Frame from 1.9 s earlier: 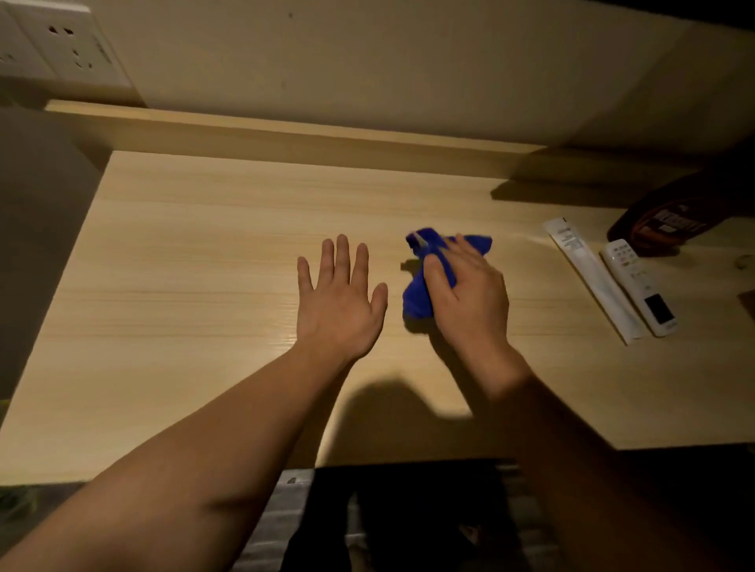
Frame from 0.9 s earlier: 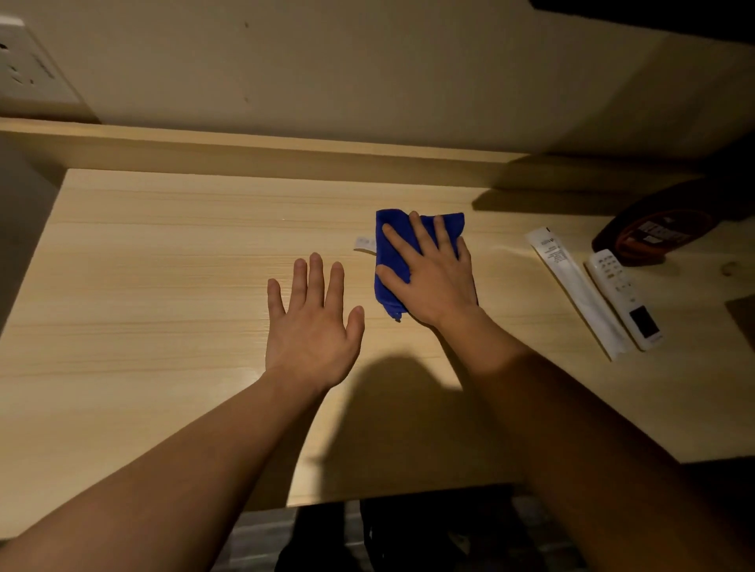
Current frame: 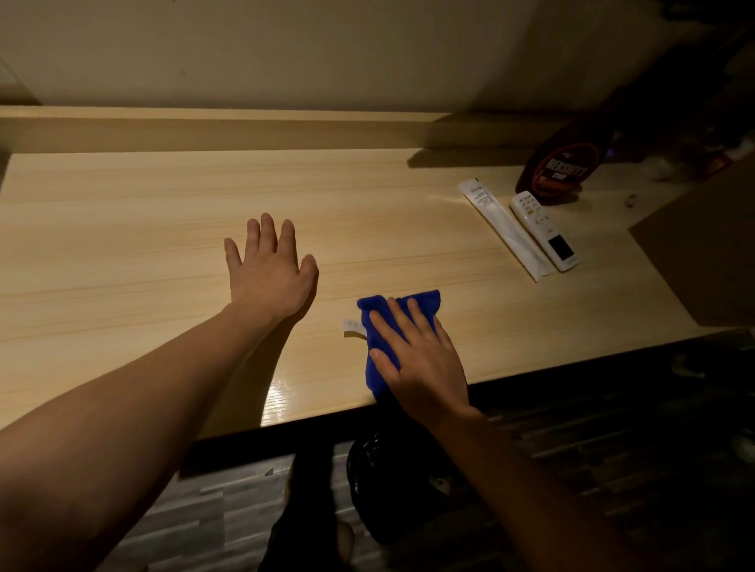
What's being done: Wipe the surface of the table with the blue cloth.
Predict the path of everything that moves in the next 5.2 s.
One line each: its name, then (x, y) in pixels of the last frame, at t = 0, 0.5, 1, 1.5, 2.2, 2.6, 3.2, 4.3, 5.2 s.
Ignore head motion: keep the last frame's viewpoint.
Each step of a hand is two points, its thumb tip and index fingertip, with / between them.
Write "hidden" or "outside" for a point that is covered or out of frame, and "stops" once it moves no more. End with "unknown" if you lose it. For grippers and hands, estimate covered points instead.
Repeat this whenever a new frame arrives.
blue cloth: (399, 337) (415, 254) (407, 170) (415, 195) (464, 300) (479, 348) (225, 339) (33, 192) (56, 195)
left hand: (306, 252)/(282, 219) (363, 254)/(334, 217) (363, 255)/(334, 215) (362, 255)/(334, 217) (363, 260)/(335, 222) (361, 293)/(340, 278) (214, 311)/(259, 304) outside (48, 214)/(47, 188)
right hand: (377, 347)/(376, 307) (411, 245)/(403, 237) (390, 174)/(392, 147) (392, 201)/(395, 170) (437, 308)/(441, 267) (468, 356)/(463, 335) (192, 369)/(200, 262) (59, 147)/(81, 155) (50, 208)/(82, 169)

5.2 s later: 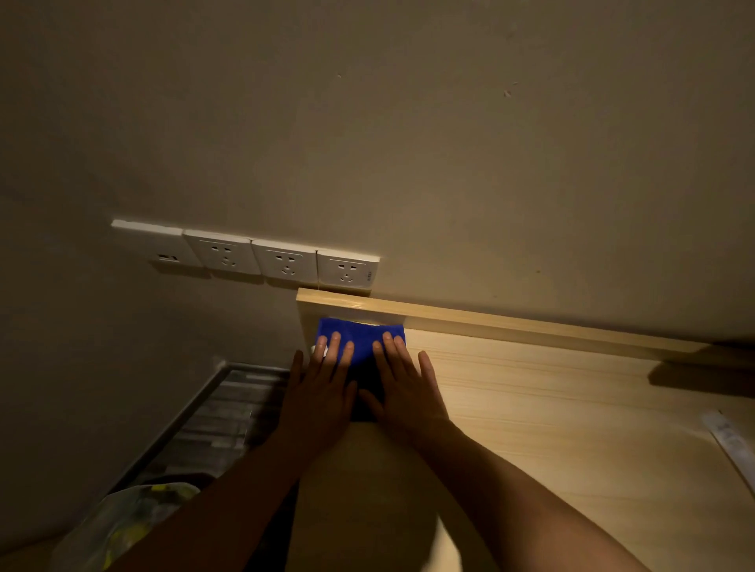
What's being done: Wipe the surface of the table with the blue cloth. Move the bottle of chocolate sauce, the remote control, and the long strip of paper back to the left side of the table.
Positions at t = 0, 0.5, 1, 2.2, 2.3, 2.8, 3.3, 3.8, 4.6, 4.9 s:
brown chocolate syrup bottle: outside outside outside outside outside outside outside outside (557, 385) (493, 353)
left hand: (354, 386)/(346, 350) (362, 387)/(348, 356) (514, 488)/(489, 415) outside outside outside outside outside (558, 411)/(534, 374) (486, 376)/(472, 340)
right hand: (363, 388)/(378, 343) (382, 389)/(406, 342) (576, 501)/(606, 434) outside outside outside outside outside (622, 410)/(606, 371) (536, 366)/(528, 332)

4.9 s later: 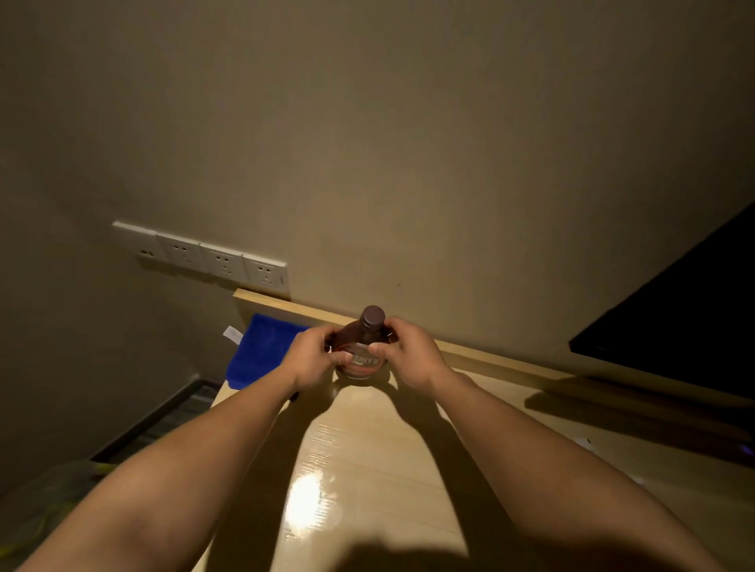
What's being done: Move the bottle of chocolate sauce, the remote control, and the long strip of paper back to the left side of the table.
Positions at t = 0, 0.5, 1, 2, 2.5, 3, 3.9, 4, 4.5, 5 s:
brown chocolate syrup bottle: (363, 346) (344, 329) (334, 324) stops
white remote control: (657, 531) (657, 531) (657, 531) (657, 531) (657, 531) (657, 531) (646, 521) (644, 520) (630, 500) (520, 451)
left hand: (349, 359)/(347, 333) (330, 339)/(330, 317) (322, 337)/(322, 318) (427, 440)/(398, 413) (598, 509)/(561, 476) (602, 523)/(570, 476) (596, 523)/(565, 476) (596, 523)/(566, 477) (560, 516)/(534, 469) (394, 470)/(357, 438)
right hand: (371, 345)/(375, 323) (349, 328)/(352, 309) (339, 321)/(344, 304) (488, 420)/(495, 397) (644, 504)/(649, 488) (644, 529)/(656, 509) (631, 516)/(649, 500) (630, 519)/(649, 500) (616, 505)/(634, 484) (508, 458)/(523, 434)

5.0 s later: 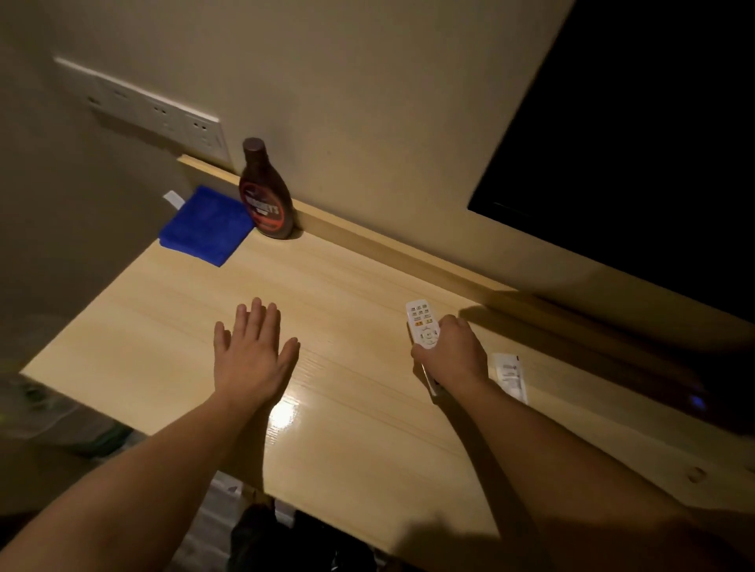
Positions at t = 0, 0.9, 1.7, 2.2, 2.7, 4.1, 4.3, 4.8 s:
white remote control: (428, 342) (276, 267) (251, 267) (241, 264) stops
long white paper strip: (512, 383) (512, 383) (512, 383) (512, 383) (512, 383) (514, 424) (512, 424) (465, 378)
left hand: (292, 334)/(268, 304) (271, 333)/(241, 304) (273, 336)/(234, 317) (276, 342)/(237, 321) (276, 337)/(238, 320) (461, 405)/(441, 357) (461, 405)/(441, 357) (410, 378)/(390, 333)
right hand: (413, 346)/(439, 329) (264, 276)/(284, 251) (233, 261)/(265, 250) (226, 254)/(260, 250) (227, 251)/(260, 251) (510, 414)/(530, 416) (509, 416)/(525, 421) (473, 372)/(474, 376)

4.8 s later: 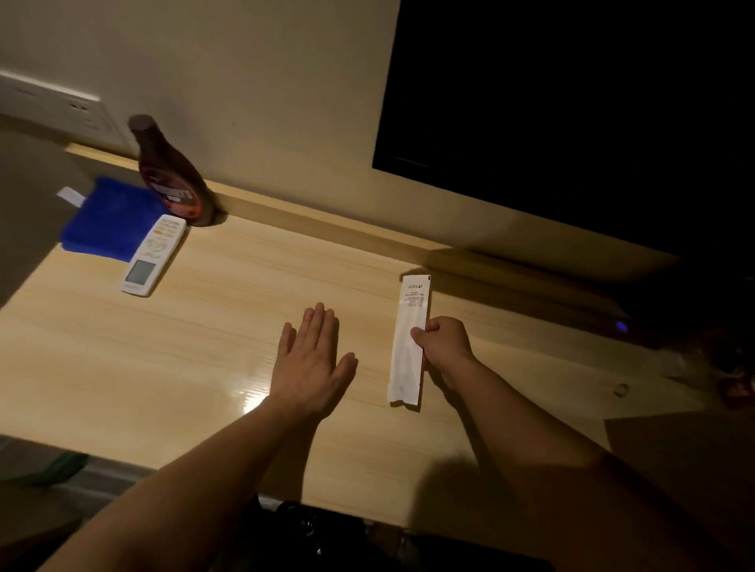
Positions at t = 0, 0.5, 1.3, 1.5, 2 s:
long white paper strip: (409, 340) (245, 298) (159, 276) stops
left hand: (353, 348)/(329, 307) (150, 337)/(102, 321) (149, 343)/(102, 323) stops
right hand: (415, 332)/(416, 335) (264, 294)/(271, 295) (183, 275)/(188, 277) (181, 275)/(191, 278) (180, 278)/(196, 277)

